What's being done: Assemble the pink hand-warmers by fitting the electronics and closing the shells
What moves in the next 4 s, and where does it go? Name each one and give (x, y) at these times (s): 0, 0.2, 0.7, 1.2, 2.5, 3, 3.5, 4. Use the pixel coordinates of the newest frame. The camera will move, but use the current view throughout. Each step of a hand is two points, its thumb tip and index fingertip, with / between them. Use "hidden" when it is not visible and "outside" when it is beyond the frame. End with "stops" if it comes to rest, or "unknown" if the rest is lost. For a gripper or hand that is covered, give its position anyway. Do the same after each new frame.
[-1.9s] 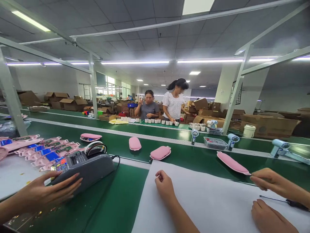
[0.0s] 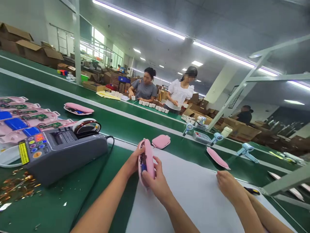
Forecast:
pink hand-warmer: (146, 162) (147, 163) (148, 170) (151, 174) (152, 176) stops
left hand: (146, 145)/(149, 144) (141, 144)/(148, 144) (148, 149)/(155, 147) (151, 153)/(157, 149) (154, 155)/(159, 152) (155, 155)/(160, 152) (155, 155)/(159, 151) (156, 156)/(161, 153)
right hand: (145, 170)/(153, 156) (156, 165)/(154, 160) (158, 163)/(153, 157) (160, 162)/(162, 158) (158, 166)/(152, 165) (166, 159)/(161, 160) (170, 156)/(169, 158) (170, 158)/(166, 159)

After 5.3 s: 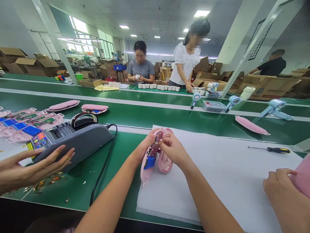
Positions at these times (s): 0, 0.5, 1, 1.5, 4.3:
left hand: (152, 135)/(159, 129) (155, 134)/(162, 131) (154, 135)/(164, 131) (153, 134)/(163, 132) (151, 143)/(149, 133)
right hand: (160, 143)/(160, 150) (159, 142)/(157, 147) (165, 133)/(165, 133) (163, 136)/(160, 137) unknown

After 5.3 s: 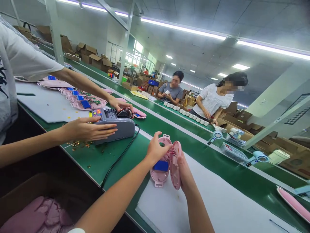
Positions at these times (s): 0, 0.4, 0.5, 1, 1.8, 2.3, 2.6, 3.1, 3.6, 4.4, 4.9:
pink hand-warmer: (167, 163) (171, 164) (171, 164) (170, 164) (170, 162) (169, 161) (170, 160) (169, 160) (171, 161) (172, 157) (194, 191)
left hand: (171, 147)/(162, 134) (171, 156)/(171, 134) (169, 157)/(171, 135) (169, 159)/(172, 137) (164, 148)/(173, 143) (167, 149)/(171, 155) (167, 150)/(177, 139) (168, 151)/(176, 140) (180, 149)/(177, 141) (181, 159)/(176, 139) (196, 182)/(201, 176)

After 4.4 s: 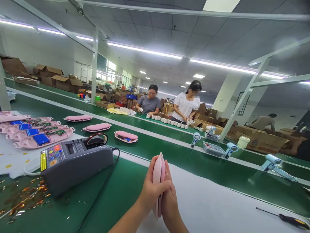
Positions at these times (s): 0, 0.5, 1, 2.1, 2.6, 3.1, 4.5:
pink hand-warmer: (159, 181) (181, 215) (160, 204) (168, 217) (167, 219) (156, 203) (160, 175)
left hand: (168, 181)/(159, 157) (189, 203)/(192, 193) (175, 202)/(174, 173) (173, 175)/(183, 198) unknown

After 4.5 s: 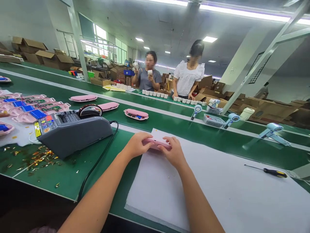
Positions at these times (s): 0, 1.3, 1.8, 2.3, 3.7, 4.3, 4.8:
pink hand-warmer: (157, 144) hidden hidden (186, 128) stops
pink hand-warmer: (136, 115) (136, 115) (136, 115) (137, 115) (152, 146) (152, 148) (151, 150)
left hand: (152, 144)/(153, 140) (152, 142)/(151, 137) (150, 144)/(153, 146) (147, 140)/(150, 143) (152, 135)/(157, 135) (147, 129)/(158, 134) (147, 129)/(159, 138)

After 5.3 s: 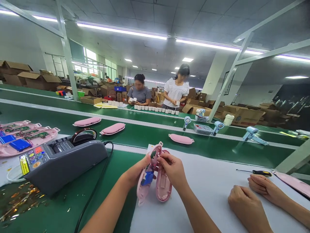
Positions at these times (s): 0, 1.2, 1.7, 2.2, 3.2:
pink hand-warmer: (156, 175) (161, 179) (161, 178) (162, 179) (163, 179)
left hand: (150, 155)/(160, 155) (157, 157)/(165, 150) (153, 159)/(166, 159) (156, 157)/(168, 162) (162, 164)/(169, 152)
right hand: (158, 158)/(157, 160) (165, 156)/(163, 161) (171, 155)/(168, 157) (170, 159)/(166, 159) (166, 164)/(166, 168)

